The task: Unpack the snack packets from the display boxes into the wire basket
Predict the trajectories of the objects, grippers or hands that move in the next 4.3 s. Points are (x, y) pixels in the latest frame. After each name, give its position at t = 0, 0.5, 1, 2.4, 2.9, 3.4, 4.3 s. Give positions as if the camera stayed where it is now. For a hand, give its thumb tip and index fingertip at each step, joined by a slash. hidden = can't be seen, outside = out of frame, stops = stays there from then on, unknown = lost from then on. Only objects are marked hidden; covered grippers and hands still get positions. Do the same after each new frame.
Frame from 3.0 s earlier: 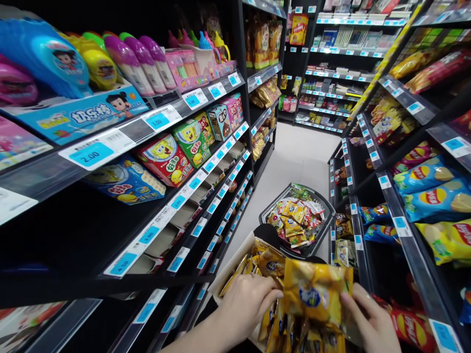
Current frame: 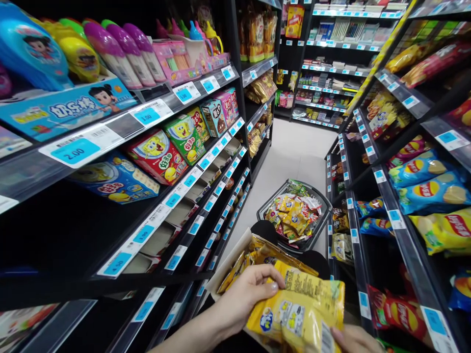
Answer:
yellow snack packet: (298, 310) (332, 235) hidden hidden hidden hidden hidden
yellow snack packet: hidden hidden hidden (295, 305) (301, 319) (313, 298) hidden
left hand: (285, 290)/(280, 290) (237, 281)/(253, 266) (237, 275)/(248, 267) (278, 304)/(276, 298) (281, 301)/(275, 292) (264, 289)/(263, 297) (238, 281)/(256, 261)

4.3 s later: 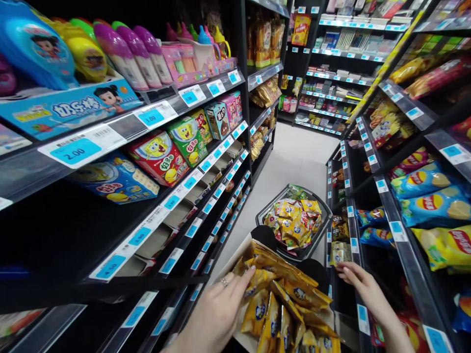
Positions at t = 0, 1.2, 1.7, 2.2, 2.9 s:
left hand: (236, 292)/(255, 271) (284, 340)/(282, 332) (290, 308)/(274, 310) (255, 297)/(264, 290) (234, 279)/(245, 264)

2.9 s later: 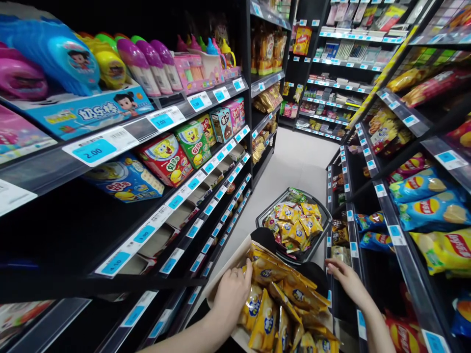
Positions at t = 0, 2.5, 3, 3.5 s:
yellow snack packet: hidden (299, 308) (308, 229) (305, 221)
left hand: (234, 278)/(245, 264) (275, 299)/(254, 318) (243, 307)/(257, 278) (249, 271)/(260, 253)

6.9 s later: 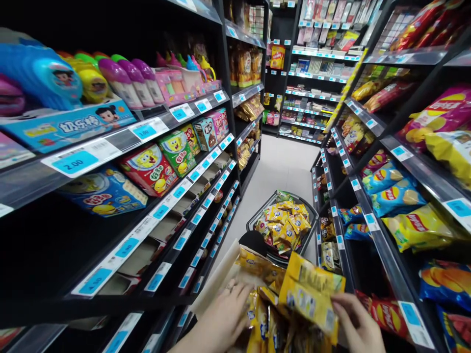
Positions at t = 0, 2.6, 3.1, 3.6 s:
left hand: (248, 322)/(256, 286) (278, 306)/(262, 305) (261, 281)/(269, 290) (245, 320)/(252, 277)

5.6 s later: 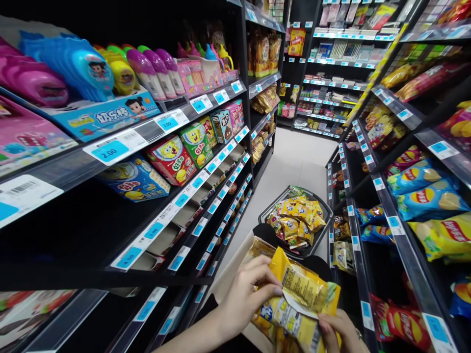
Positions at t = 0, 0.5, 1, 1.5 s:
yellow snack packet: (297, 300) (289, 307) (297, 276) hidden
left hand: (283, 288)/(279, 294) (269, 290)/(272, 287) (269, 280)/(266, 290) (261, 320)/(265, 287)

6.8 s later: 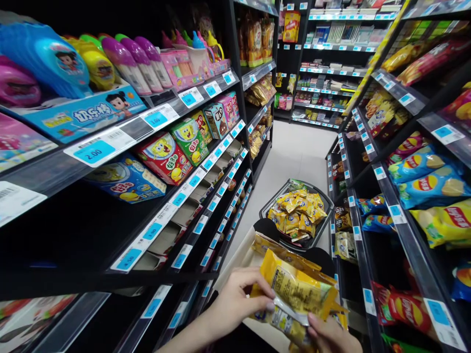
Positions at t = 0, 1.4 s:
yellow snack packet: (293, 298) (298, 277)
left hand: (277, 306)/(272, 303) (277, 281)/(270, 304)

